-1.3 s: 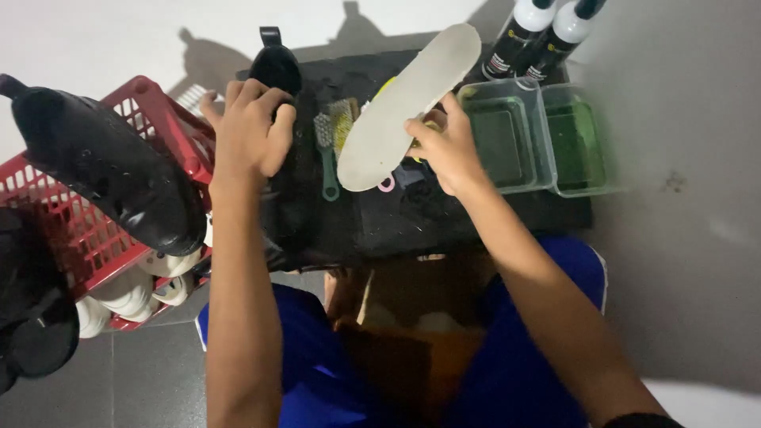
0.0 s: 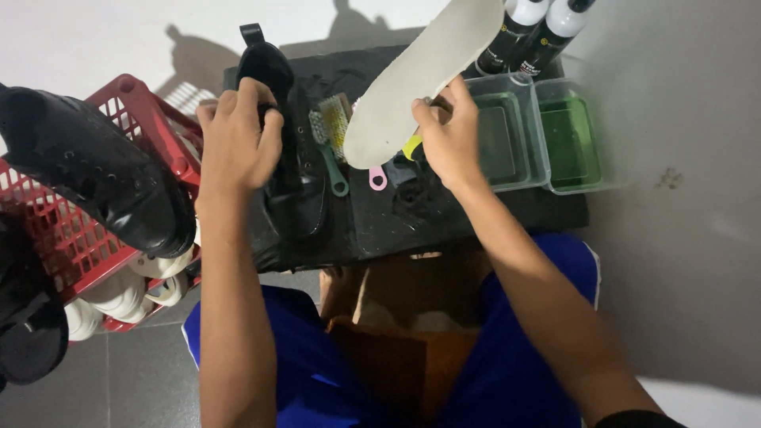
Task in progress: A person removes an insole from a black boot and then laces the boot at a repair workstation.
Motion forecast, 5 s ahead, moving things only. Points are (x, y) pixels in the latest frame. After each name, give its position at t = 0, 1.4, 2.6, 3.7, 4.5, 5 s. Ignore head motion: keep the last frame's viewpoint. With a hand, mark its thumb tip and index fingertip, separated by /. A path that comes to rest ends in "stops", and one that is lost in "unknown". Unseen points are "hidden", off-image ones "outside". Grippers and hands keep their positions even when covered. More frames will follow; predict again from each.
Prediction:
pale grey insole: (419, 78) (343, 39) (438, 24) (358, 51) (344, 80) (322, 111)
black leather boot: (289, 149) (268, 159) (295, 106) (315, 137) (291, 150) (298, 146)
left hand: (271, 114)/(268, 107) (265, 118)/(236, 104) (249, 94)/(238, 118) (296, 115)/(278, 135) (266, 136)/(251, 164) (272, 130)/(249, 158)
right hand: (417, 102)/(422, 70) (357, 37)/(367, 43) (473, 24)/outside (366, 56)/(391, 85) (374, 40)/outside (343, 77)/(343, 37)

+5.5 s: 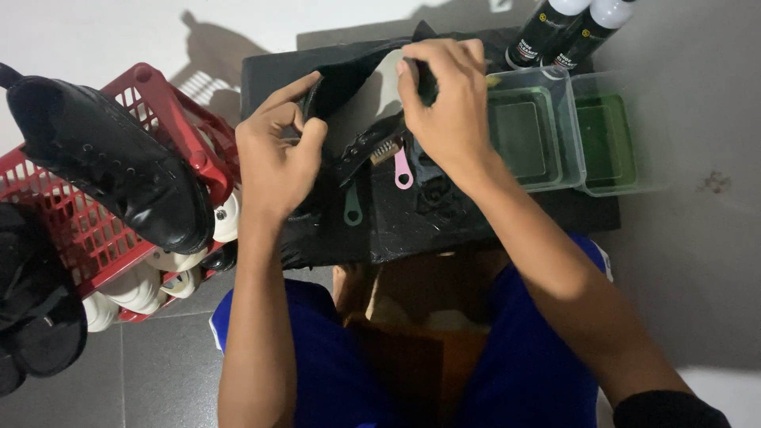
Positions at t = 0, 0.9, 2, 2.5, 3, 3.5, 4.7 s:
pale grey insole: (363, 107) (361, 108) (267, 108) (282, 84) (282, 62) stops
black leather boot: (338, 143) (330, 140) (288, 127) (299, 145) (306, 149) (304, 136) (304, 136)
black shoelace: (438, 194) (438, 194) hidden hidden (440, 195) (411, 152) (457, 108)
left hand: (312, 126)/(293, 156) (313, 120)/(296, 153) (205, 109)/(230, 143) (268, 111)/(279, 149) (293, 119)/(289, 106) (378, 137)/(374, 123) (308, 90)/(308, 95)
right hand: (403, 66)/(402, 56) (359, 131)/(390, 69) (359, 168)/(365, 113) (366, 188)/(362, 158) (415, 154)/(416, 165) (403, 161)/(406, 154) (457, 61)/(458, 84)

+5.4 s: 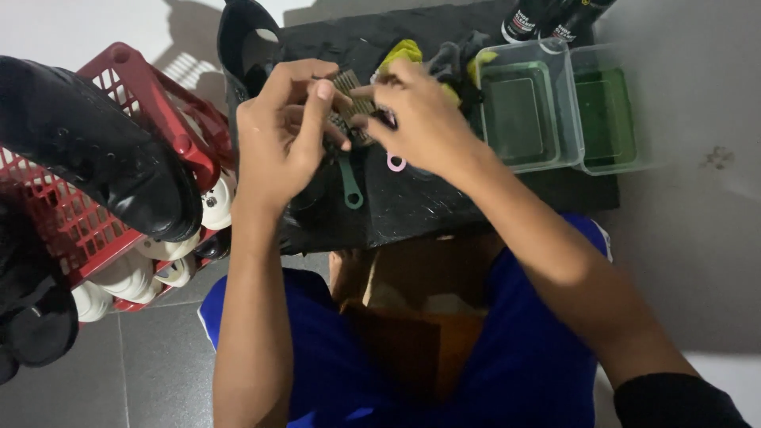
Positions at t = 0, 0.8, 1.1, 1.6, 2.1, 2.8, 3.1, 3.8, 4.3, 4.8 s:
black leather boot: (252, 95) (252, 95) (252, 95) (252, 95) (252, 95) (252, 95) (252, 95) (274, 113) (310, 115) (365, 106)
black shoelace: (371, 117) (379, 117) (378, 116) (380, 115) (368, 91) (364, 118) (362, 128) (382, 128) (412, 107) (434, 128)
left hand: (325, 87)/(333, 72) (330, 110)/(325, 111) (327, 123)/(323, 113) (327, 124)/(316, 104) (360, 92)/(359, 84) (183, 69)/(185, 77) (130, 65)/(133, 60) (295, 109)/(284, 129) (269, 69)/(277, 109) (374, 65)/(376, 85)
right hand: (356, 125)/(355, 94) (382, 124)/(383, 113) (386, 111)/(385, 102) (388, 109)/(388, 92) (369, 95)/(362, 82) (457, 8)/(447, 12) outside/(541, 20) (386, 78)/(380, 72) (402, 70)/(395, 63) (436, 58)/(425, 43)

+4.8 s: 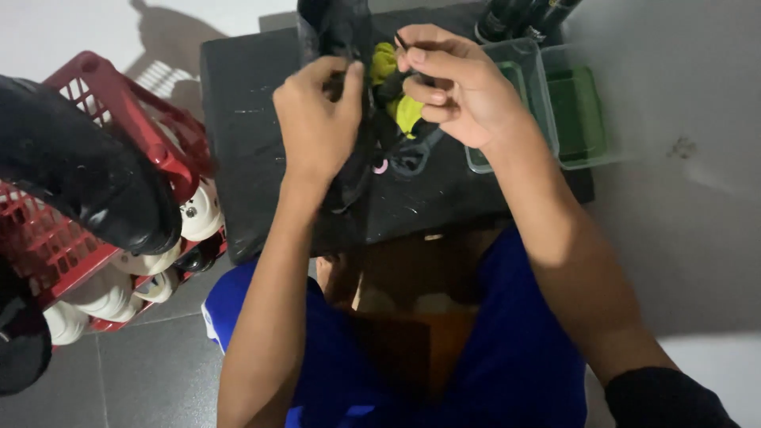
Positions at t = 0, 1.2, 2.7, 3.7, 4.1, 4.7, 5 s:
black leather boot: (347, 105) (347, 95) (320, 116) (381, 110) (363, 106) stops
black shoelace: (416, 125) (397, 122) (423, 129) (429, 143) (423, 123) (414, 154) (408, 144)
green handled brush: (345, 188) (345, 188) (327, 218) (317, 204) stops
left hand: (355, 64)/(358, 85) (364, 58)/(332, 96) (288, 48)/(259, 114) (391, 64)/(344, 111) (332, 81)/(335, 115) (390, 125)/(388, 141) (368, 111)/(363, 128)
right hand: (416, 56)/(403, 41) (383, 124)/(387, 108) (337, 157)/(345, 164) (424, 149)/(419, 132) (444, 100)/(414, 85) (415, 109)/(386, 91) (384, 115)/(374, 113)

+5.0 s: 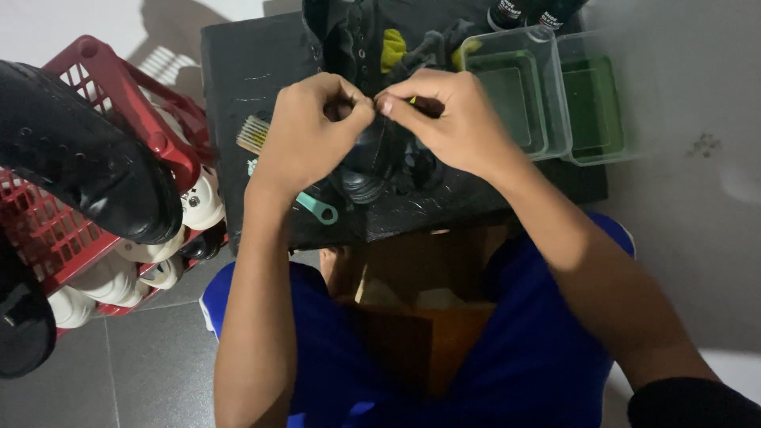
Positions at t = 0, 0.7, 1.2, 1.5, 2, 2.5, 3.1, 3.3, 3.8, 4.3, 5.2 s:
black leather boot: (360, 95) (378, 108) (385, 114) (385, 114) (377, 120) (362, 117) (343, 127) stops
black shoelace: (410, 137) (423, 124) (426, 131) (424, 137) (411, 147) (350, 108) (329, 152) (333, 154) (336, 144) stops
left hand: (367, 101)/(362, 119) (379, 103)/(382, 89) (383, 106)/(389, 98) (380, 104)/(374, 101) (374, 115)/(368, 97) (323, 89)/(322, 86) (318, 134)/(312, 116) (324, 134)/(327, 126) (328, 123)/(331, 121) (328, 120)/(333, 125) (332, 126)/(337, 138)
right hand: (384, 105)/(374, 103) (402, 94)/(399, 98) (397, 108)/(395, 98) (387, 92)/(394, 78) (364, 86)/(374, 54) (373, 70)/(371, 44) (340, 95)/(355, 101) (356, 78)/(322, 51) (340, 124)/(339, 107) (340, 131)/(330, 112) (339, 122)/(345, 124)

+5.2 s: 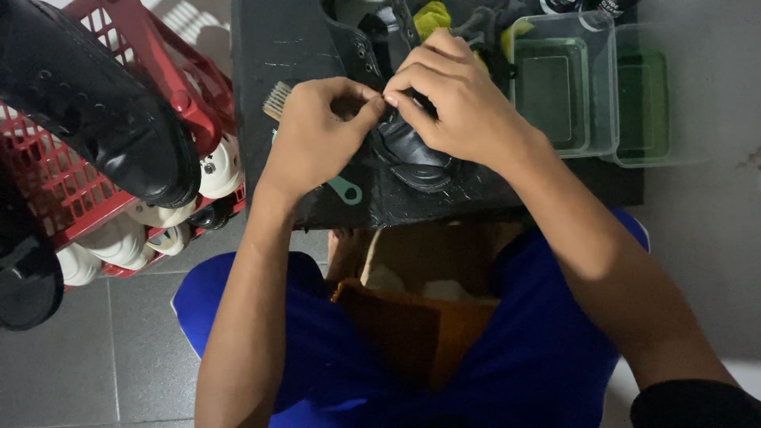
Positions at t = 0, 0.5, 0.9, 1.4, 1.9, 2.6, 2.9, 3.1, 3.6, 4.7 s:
black shoelace: (378, 119) (384, 123) (384, 124) (390, 124) (389, 124) (389, 125) (391, 128) (385, 128) (385, 121) (361, 91)
left hand: (382, 98)/(382, 112) (380, 110)/(380, 102) (372, 107)/(372, 102) (382, 106)/(381, 101) (379, 110)/(374, 112) (383, 105)/(370, 119) (375, 117)/(372, 114) (369, 107)/(361, 114) (379, 104)/(362, 99) (329, 12)/(327, 33)
right hand: (389, 94)/(395, 97) (398, 91)/(392, 83) (401, 91)/(392, 79) (406, 97)/(389, 71) (401, 103)/(387, 66) (393, 106)/(384, 72) (390, 106)/(379, 74) (390, 108)/(381, 72) (390, 94)/(387, 69) (398, 70)/(401, 63)

